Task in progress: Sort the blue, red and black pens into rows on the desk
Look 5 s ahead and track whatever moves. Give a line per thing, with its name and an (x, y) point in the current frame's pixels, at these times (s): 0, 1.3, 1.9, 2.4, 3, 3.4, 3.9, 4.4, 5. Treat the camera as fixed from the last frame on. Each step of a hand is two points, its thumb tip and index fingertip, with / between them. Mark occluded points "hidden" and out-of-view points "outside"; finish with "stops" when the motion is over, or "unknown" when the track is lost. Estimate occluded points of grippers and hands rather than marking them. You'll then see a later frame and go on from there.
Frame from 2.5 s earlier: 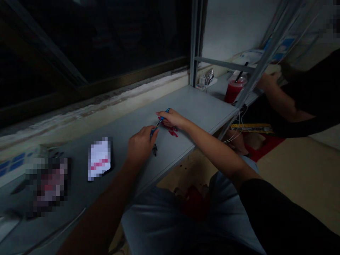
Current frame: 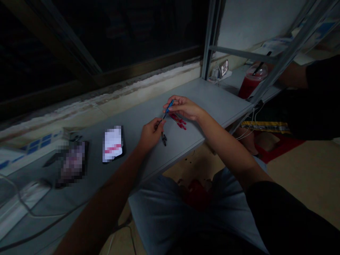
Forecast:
blue pen: (165, 114) (163, 120) (163, 119) (170, 125) (171, 123) (171, 120) (174, 119) stops
left hand: (164, 122)/(165, 125) (163, 121)/(165, 124) (165, 122)/(164, 118) (182, 140)/(175, 136) (182, 139)/(178, 138) (181, 138)/(177, 137) (180, 138)/(179, 135) stops
right hand: (167, 110)/(169, 104) (166, 106)/(173, 113) (167, 107)/(173, 111) (166, 114)/(167, 105) (165, 114)/(166, 105) (166, 117)/(165, 106) (166, 118)/(165, 108) stops

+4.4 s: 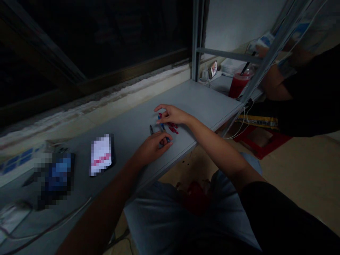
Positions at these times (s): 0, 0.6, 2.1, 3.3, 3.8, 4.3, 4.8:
black pen: (153, 133) (153, 133) (152, 127) (157, 116) (156, 118) (156, 116) (159, 112)
left hand: (171, 143)/(172, 141) (171, 143)/(171, 140) (155, 134)/(153, 127) (151, 125)/(156, 131) (150, 126)/(154, 129) (153, 125)/(156, 130) (155, 128)/(158, 131)
right hand: (157, 123)/(155, 114) (156, 124)/(155, 114) (153, 121)/(159, 121) (154, 119)/(158, 119) (156, 115)/(158, 109) (159, 113)/(157, 102) (163, 102)/(161, 93)

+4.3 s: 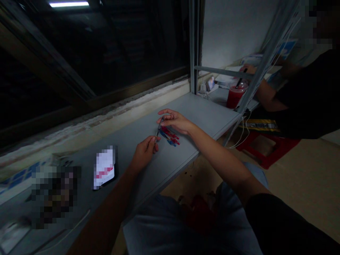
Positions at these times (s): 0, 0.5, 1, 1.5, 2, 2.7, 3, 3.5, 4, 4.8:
black pen: (159, 128) (161, 125) (162, 123) (158, 133) (157, 133) (156, 136) (159, 138) (164, 138) stops
left hand: (156, 137)/(159, 141) (158, 140)/(161, 143) (158, 139)/(161, 141) (157, 138)/(160, 140) (156, 137)/(159, 140) (156, 139)/(157, 141) (163, 144)/(163, 136) (175, 153)/(171, 151) (173, 155)/(173, 149) (171, 153)/(172, 150)
right hand: (161, 126)/(159, 115) (165, 116)/(164, 107) (165, 115)/(163, 109) (157, 123)/(163, 126) (157, 122)/(166, 128) (158, 123)/(171, 128) (157, 120)/(166, 128) (156, 131)/(166, 133) stops

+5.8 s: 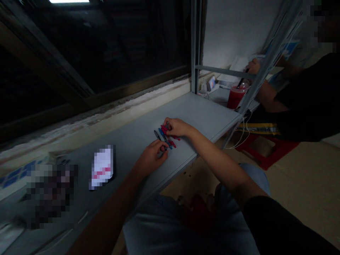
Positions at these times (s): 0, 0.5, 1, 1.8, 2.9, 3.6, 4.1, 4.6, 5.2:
red pen: (173, 133) (169, 134) (168, 135) (161, 131) (163, 129) (158, 132) (159, 128) (160, 127) (164, 124)
left hand: (166, 151)/(168, 149) (166, 150)/(168, 147) (172, 151)/(174, 146) (168, 147)/(165, 140) (153, 138)/(156, 145) (150, 137)/(151, 146) (148, 136)/(150, 144) (150, 136)/(152, 147) (158, 141)/(157, 145)
right hand: (167, 133)/(164, 128) (167, 131)/(164, 127) (167, 138)/(161, 131) (161, 131)/(157, 128) (156, 127)/(167, 130) (158, 123)/(163, 126) (160, 128)/(160, 120) (165, 124)/(164, 116) (165, 114)/(165, 107)

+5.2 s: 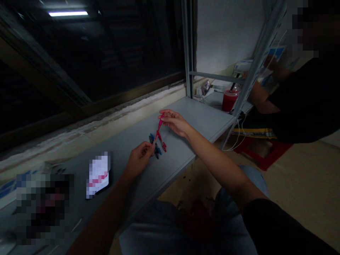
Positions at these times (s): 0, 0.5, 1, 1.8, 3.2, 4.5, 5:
red pen: (158, 129) (155, 134) (155, 136) (152, 137) (164, 139) (164, 140) (167, 141)
left hand: (155, 146)/(154, 150) (154, 145)/(150, 147) (152, 144)/(148, 146) (152, 143)/(147, 145) (173, 158)/(168, 158) (176, 159)/(170, 158) (176, 162)/(173, 162)
right hand: (161, 119)/(161, 113) (157, 127)/(158, 122) (155, 124)/(163, 130) (154, 127)/(158, 129) (158, 136)/(167, 141) (159, 140)/(168, 145) (163, 142)/(171, 147)

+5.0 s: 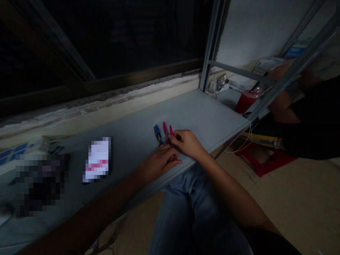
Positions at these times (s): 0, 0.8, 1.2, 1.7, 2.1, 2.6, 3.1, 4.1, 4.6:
red pen: (173, 136) (179, 132) stops
red pen: (166, 132) (166, 136) (161, 125) (156, 120) (155, 121) (160, 122) stops
left hand: (181, 161)/(177, 160) (170, 148)/(169, 140) (164, 142)/(164, 131) (153, 136)/(151, 134) (151, 132)/(150, 130) (152, 131)/(154, 141) (153, 131)/(156, 139) stops
right hand: (169, 137)/(177, 143) (160, 132)/(163, 129) (156, 122)/(160, 123) (149, 114)/(165, 118) (147, 109)/(165, 119) (158, 120)/(163, 120) (164, 120)/(164, 113) (160, 117)/(165, 116) (161, 113)/(167, 117)

